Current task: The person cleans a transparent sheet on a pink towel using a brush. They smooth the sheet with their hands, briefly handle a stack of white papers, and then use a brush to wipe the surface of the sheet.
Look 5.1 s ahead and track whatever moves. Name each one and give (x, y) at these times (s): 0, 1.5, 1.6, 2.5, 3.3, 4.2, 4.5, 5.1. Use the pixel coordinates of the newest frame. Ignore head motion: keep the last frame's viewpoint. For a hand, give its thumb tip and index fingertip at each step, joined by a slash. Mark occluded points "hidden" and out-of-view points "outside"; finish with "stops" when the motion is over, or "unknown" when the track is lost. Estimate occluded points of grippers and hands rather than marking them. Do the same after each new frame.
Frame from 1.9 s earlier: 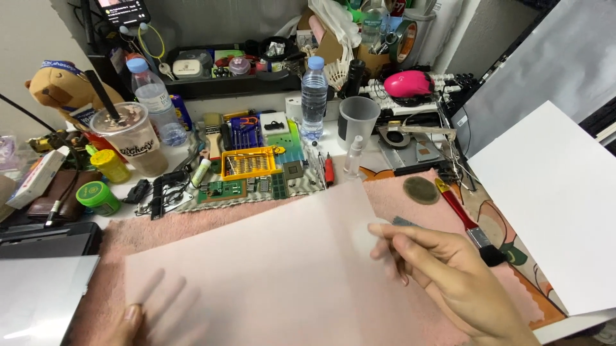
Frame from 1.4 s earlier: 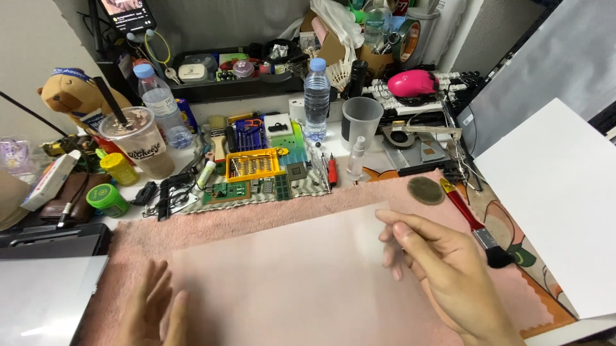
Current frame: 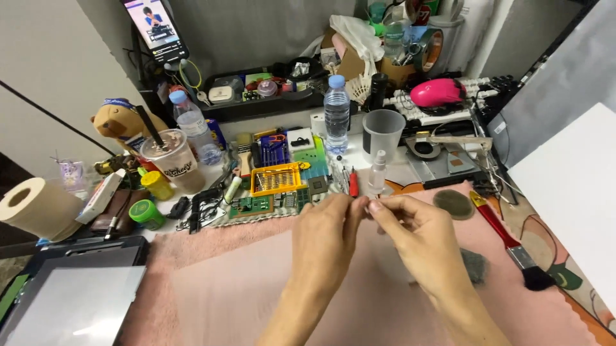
translucent frosted plastic sheet: (279, 288) (298, 292) (304, 292) (303, 294) (295, 308) (339, 291) (338, 295) (268, 327)
left hand: (363, 201)/(352, 222) (349, 191)/(349, 212) (347, 191)/(348, 214) (333, 189)/(339, 213) (352, 202)/(353, 223) (149, 291)/(154, 278) (141, 300)/(169, 302) (132, 305)/(162, 269)
right hand: (374, 208)/(368, 206) (410, 303)/(401, 308) (417, 315)/(409, 318) (461, 303)/(457, 331) (391, 243)/(375, 243) (421, 236)/(410, 236) (423, 238)/(413, 236) (371, 260)/(364, 252)

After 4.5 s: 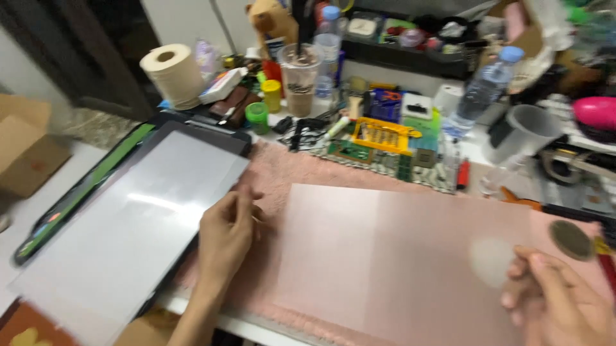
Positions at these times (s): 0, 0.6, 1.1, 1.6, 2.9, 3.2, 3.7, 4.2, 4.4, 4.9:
translucent frosted plastic sheet: (404, 269) (351, 263) (338, 262) (335, 267) (345, 274) (349, 272) (333, 263) (341, 269) (334, 271) (343, 269)
left hand: (249, 188)/(265, 202) (256, 188)/(282, 169) (247, 192)/(273, 176) (241, 195)/(270, 176) (254, 194)/(283, 182) (248, 199)/(276, 189) (236, 193)/(267, 182) (234, 203)/(269, 193) (222, 199)/(274, 191) (240, 202)/(266, 187)
right hand: (535, 257)/(519, 250) (467, 253)/(456, 242) (387, 227)/(406, 202) (233, 242)/(250, 192) (385, 240)/(407, 218) (236, 313)/(252, 256) (417, 256)/(439, 230) (293, 232)/(309, 202) (220, 253)/(224, 208) (376, 229)/(377, 202)

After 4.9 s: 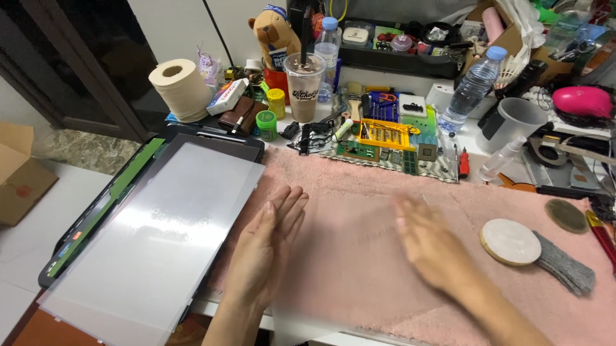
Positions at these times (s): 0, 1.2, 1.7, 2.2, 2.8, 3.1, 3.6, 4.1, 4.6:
translucent frosted plastic sheet: (371, 259) (372, 249) (356, 259) (361, 257) (361, 262) (358, 261) (346, 244) outside outside
left hand: (270, 204)/(290, 188) (250, 196)/(266, 174) (265, 201)/(279, 177) (255, 196)/(286, 170) (267, 201)/(276, 177) (260, 208)/(268, 188) (237, 206)/(244, 181) (495, 134)/(560, 151) (603, 265)/(614, 268)
right hand: (397, 219)/(392, 196) (481, 194)/(448, 170) (357, 223)/(363, 201) (272, 268)/(269, 211) (384, 252)/(395, 222) (268, 313)/(267, 267) (479, 299)/(476, 244) outside outside

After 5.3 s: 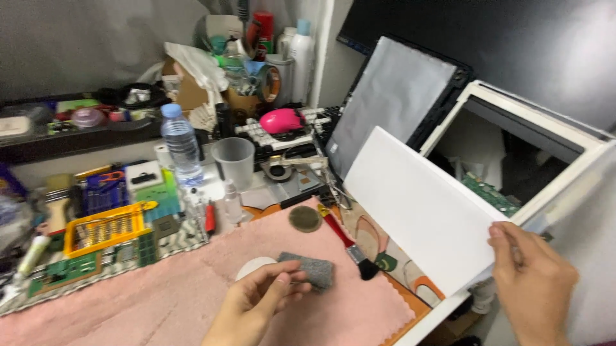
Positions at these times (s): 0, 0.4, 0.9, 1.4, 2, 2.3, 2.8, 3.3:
translucent frosted plastic sheet: (424, 211) (422, 211) (422, 207) (411, 208) hidden hidden hidden hidden
left hand: (285, 273)/(299, 265) (276, 279)/(290, 267) (236, 292)/(250, 283) (231, 313)/(244, 301) unknown
right hand: (501, 230)/(500, 227) (492, 227)/(494, 212) (491, 218)/(491, 199) (455, 216)/(465, 191) (243, 264)/(227, 264) (159, 313)/(132, 321) outside/(107, 340) outside

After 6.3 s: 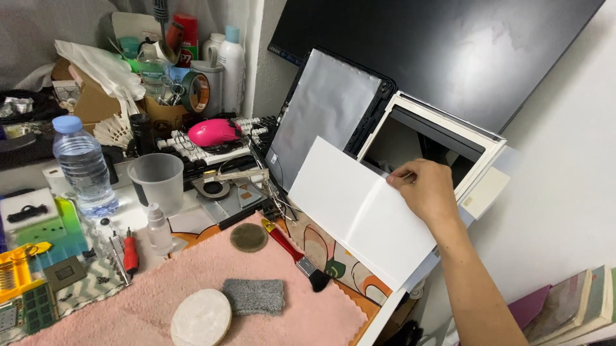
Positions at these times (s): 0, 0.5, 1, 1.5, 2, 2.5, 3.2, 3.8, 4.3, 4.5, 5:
translucent frosted plastic sheet: (364, 210) (318, 209) outside outside outside outside outside outside outside outside outside
white opaque sheet: (364, 211) (364, 211) (364, 211) (324, 275) (347, 247) (356, 215) hidden hidden hidden (250, 264) (250, 264)
round white sponge pad: (201, 319) (201, 319) (201, 319) (201, 319) (201, 319) (201, 319) (201, 319) (201, 319) (201, 319) (201, 319) (198, 333)
right hand: (391, 182)/(391, 179) (369, 170)/(372, 172) (208, 282)/(201, 285) (304, 292)/(293, 248) (336, 228)/(330, 217) (367, 185)/(367, 165) (275, 300)/(252, 283) (246, 310)/(230, 272) outside unknown

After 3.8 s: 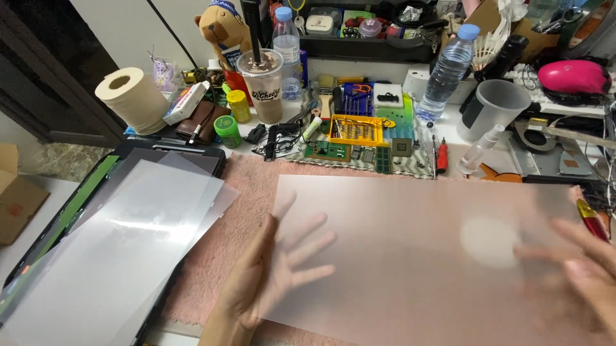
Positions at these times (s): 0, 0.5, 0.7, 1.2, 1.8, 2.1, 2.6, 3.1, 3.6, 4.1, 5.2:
translucent frosted plastic sheet: (424, 261) (360, 272) (336, 255) (311, 247) (380, 237) (400, 243) (413, 241) (418, 254) (388, 261) (387, 272) (387, 272)
round white sponge pad: (489, 242) (489, 242) (489, 242) (488, 243) (514, 234) (522, 233) (537, 230) (537, 230) (537, 230) (537, 230) hidden
left hand: (269, 218)/(294, 193) (245, 216)/(266, 192) (232, 215)/(261, 195) (227, 210)/(252, 185) (231, 210)/(258, 184) (240, 214)/(269, 189) (244, 211)/(284, 203) (240, 216)/(274, 189) (254, 211)/(294, 200) (296, 248)/(271, 201) (221, 205)/(229, 189)
right hand: (567, 260)/(555, 217) (280, 252)/(293, 216) (233, 268)/(239, 206) (461, 249)/(467, 215) (494, 253)/(496, 213) (553, 231)/(542, 221) (580, 256)/(556, 230) (579, 285)/(583, 276) (556, 224)/(536, 219) (468, 150)/(498, 115) (356, 292)/(338, 274)

